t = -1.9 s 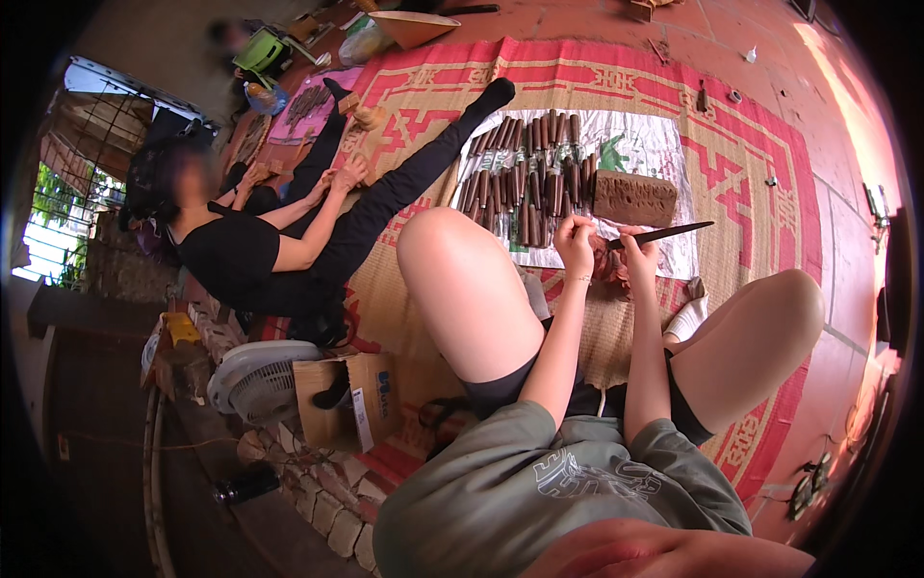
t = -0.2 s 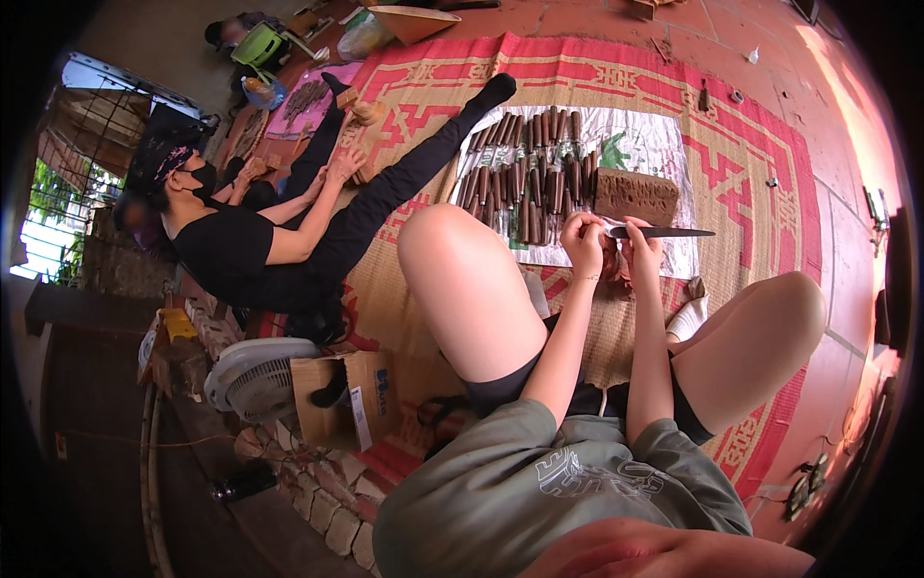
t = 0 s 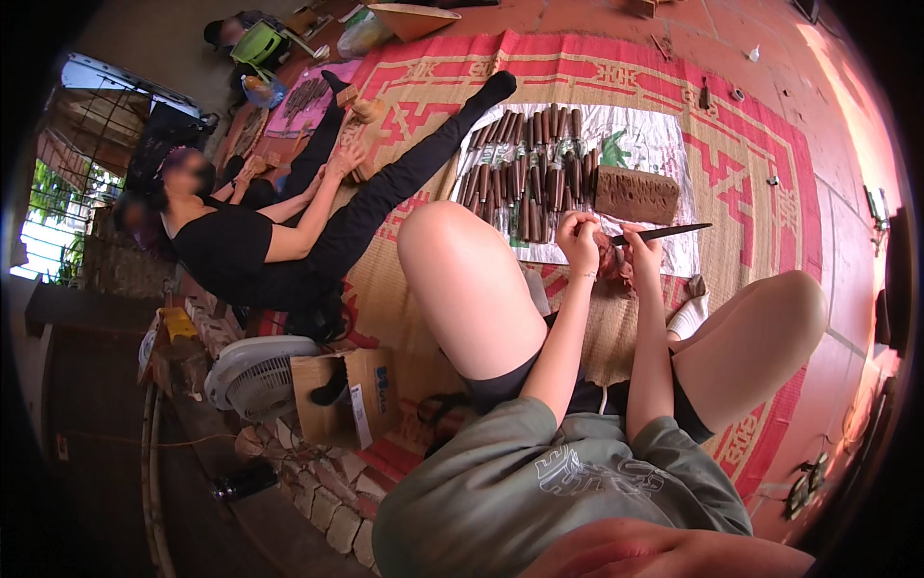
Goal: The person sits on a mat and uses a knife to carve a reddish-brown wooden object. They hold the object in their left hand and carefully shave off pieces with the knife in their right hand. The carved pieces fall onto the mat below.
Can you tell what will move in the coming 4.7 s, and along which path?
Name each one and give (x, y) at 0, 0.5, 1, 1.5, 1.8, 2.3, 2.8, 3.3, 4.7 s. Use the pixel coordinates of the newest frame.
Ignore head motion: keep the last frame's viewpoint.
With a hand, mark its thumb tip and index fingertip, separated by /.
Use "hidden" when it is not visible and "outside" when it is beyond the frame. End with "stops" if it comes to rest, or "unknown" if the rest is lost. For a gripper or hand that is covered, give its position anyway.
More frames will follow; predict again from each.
reddish-brown wooden figurine: (609, 254) (607, 253) (600, 254) (590, 250) (591, 252) (590, 250) (591, 249) (593, 249) (598, 255)
left hand: (591, 223)/(594, 223) (590, 224)/(592, 224) (578, 223)/(579, 217) (569, 221)/(571, 217) (568, 222)/(569, 217) (572, 222)/(574, 216) (572, 224)/(574, 218) (575, 223)/(579, 217) (581, 226)/(586, 218)
right hand: (628, 228)/(625, 223) (621, 224)/(618, 220) (618, 230)/(615, 225) (613, 227)/(610, 225) (613, 231)/(609, 226) (607, 226)/(604, 222) (613, 230)/(610, 227) (612, 227)/(606, 227) (618, 233)/(612, 231)

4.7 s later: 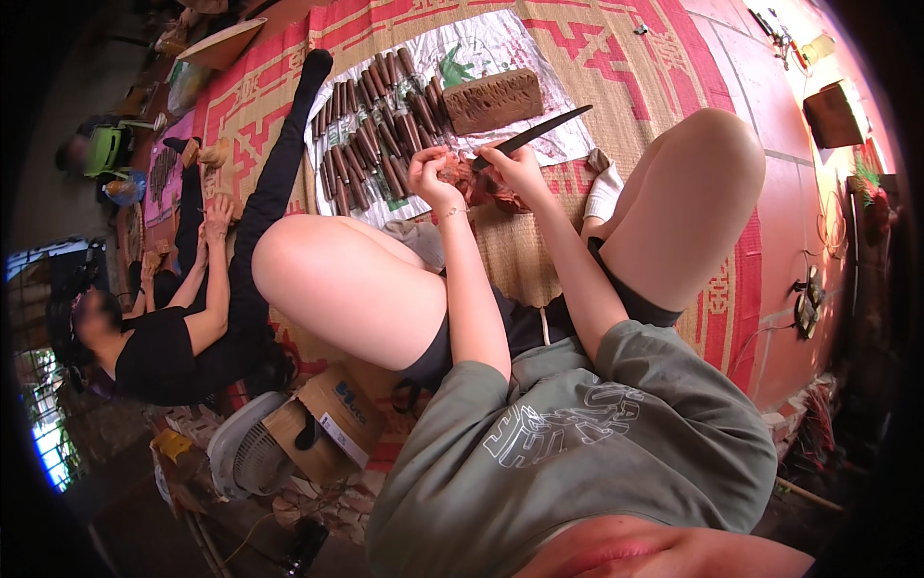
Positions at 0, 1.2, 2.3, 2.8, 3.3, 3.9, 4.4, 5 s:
long dark carving knife: (531, 133) (542, 126) (576, 60) (580, 60) (553, 79) (559, 84) (653, 110) (562, 122)
reddish-brown wooden figurine: (471, 181) (468, 179) (473, 178) (493, 160) (489, 164) (493, 172) (509, 164) (483, 181)
left hand: (438, 161)/(440, 151) (427, 160)/(428, 154) (426, 163)/(431, 161) (464, 135)/(451, 140) (485, 147)/(459, 149) (468, 152)/(455, 167) (496, 141)/(480, 157) (439, 175)/(439, 181)
right hand: (481, 149)/(475, 150) (492, 140)/(488, 143) (541, 100)/(534, 109) (538, 91)/(530, 103) (514, 95)/(502, 106) (523, 113)/(516, 126) (596, 135)/(587, 146) (512, 133)/(506, 130)

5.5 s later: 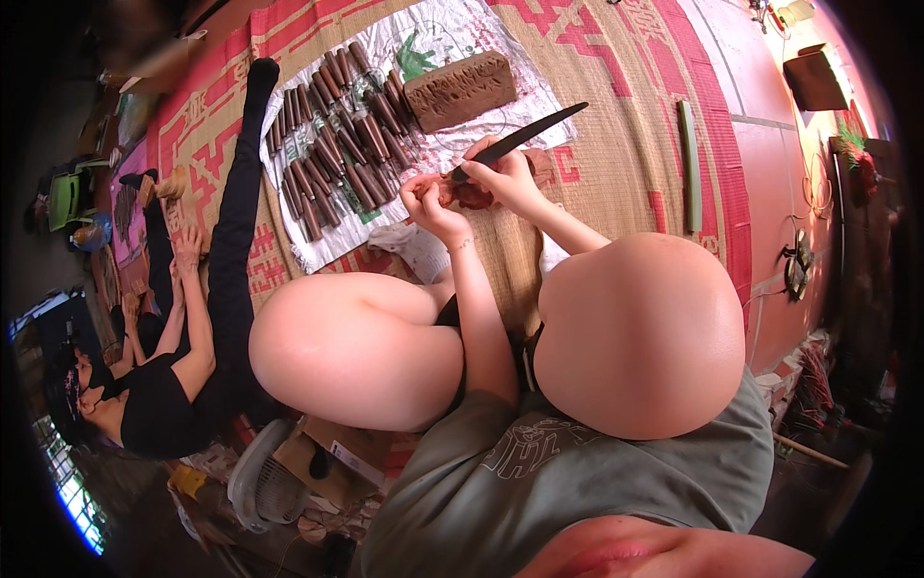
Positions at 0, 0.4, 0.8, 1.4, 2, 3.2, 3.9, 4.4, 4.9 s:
long dark carving knife: (517, 139) (514, 139) (533, 145) (547, 143) (572, 140) (561, 145) (581, 141) (567, 138) (583, 142)
reddish-brown wooden figurine: (463, 189) (466, 197) (471, 194) (472, 190) (473, 189) (477, 189) (483, 187) (478, 189) (486, 187)
left hand: (427, 182)/(426, 180) (435, 186)/(435, 183) (442, 189)/(441, 179) (452, 186)/(443, 174) (434, 189)/(424, 179) (430, 189)/(421, 177) (436, 188)/(427, 177) stops
right hand: (465, 166)/(469, 161) (470, 169)/(470, 166) (489, 169)/(486, 164) (498, 164)/(496, 161) (526, 151)/(523, 147) (520, 163)/(517, 159) (538, 158)/(535, 156) (532, 157)/(528, 155) (541, 159)/(537, 158)

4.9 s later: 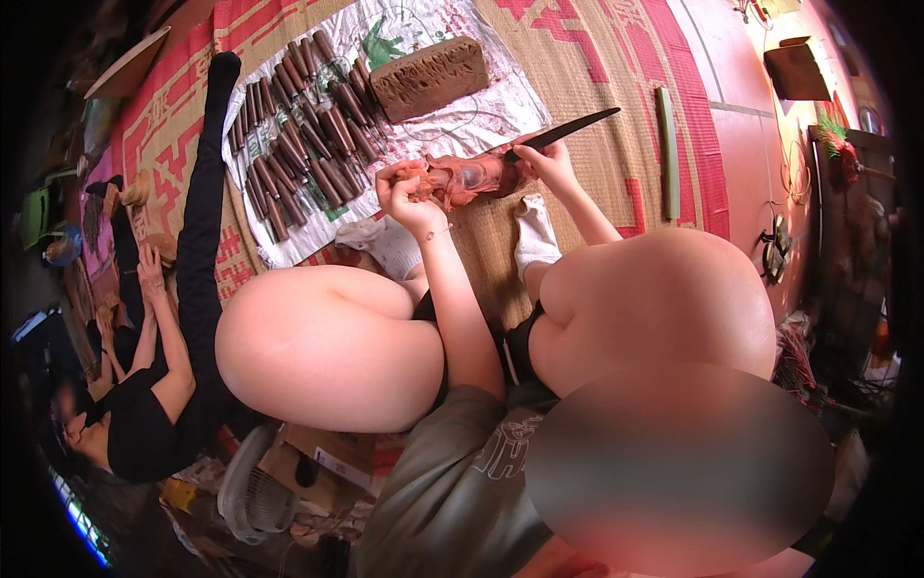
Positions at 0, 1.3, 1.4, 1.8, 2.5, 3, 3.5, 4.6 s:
long dark carving knife: (562, 130) (558, 139) (575, 138) (567, 136) (569, 142) (564, 141) (595, 138) (573, 144)
reddish-brown wooden figurine: (459, 179) (460, 178) (462, 176) (461, 177) (458, 177) (461, 175) (457, 173) (493, 136)
left hand: (411, 181)/(401, 169) (413, 179)/(402, 163) (415, 179)/(404, 163) (413, 179)/(402, 163) (412, 178)/(401, 163) (408, 178)/(398, 163) (401, 176)/(392, 164) (496, 119)/(458, 119)
right hand: (516, 147)/(513, 146) (515, 155)/(510, 154) (526, 149)/(519, 148) (515, 148)/(510, 146) (521, 147)/(516, 145) (522, 151)/(517, 149) (550, 143)/(544, 140) (521, 170)/(514, 168)

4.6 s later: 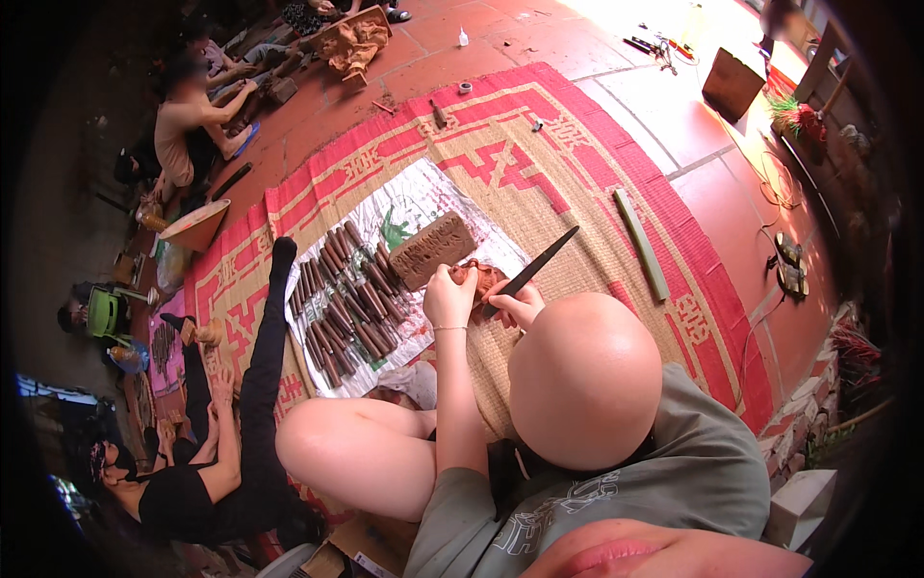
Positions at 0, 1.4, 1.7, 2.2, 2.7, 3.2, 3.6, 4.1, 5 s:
long dark carving knife: (531, 269) (516, 280) (522, 287) (557, 310) (505, 314) (511, 282) (522, 293) (545, 290) (521, 281)
reddish-brown wooden figurine: (476, 282) (448, 314) (447, 307) (436, 333) (453, 323) (442, 322) (435, 324) (439, 317) (443, 332)
left hand: (474, 268)/(450, 274) (435, 322)/(426, 337) (429, 307)/(421, 325) (412, 330)/(411, 347) (430, 329)/(434, 342) (401, 330)/(415, 346) (398, 329)/(415, 345) (406, 323)/(405, 335) (409, 354)/(410, 364)
right hand: (497, 300)/(492, 300) (535, 352)/(523, 348) (559, 369)/(540, 365) (594, 361)/(563, 364) (525, 343)/(500, 349) (485, 321)/(482, 329) (504, 328)/(501, 337) (520, 320)/(518, 323) (495, 298)/(490, 294)

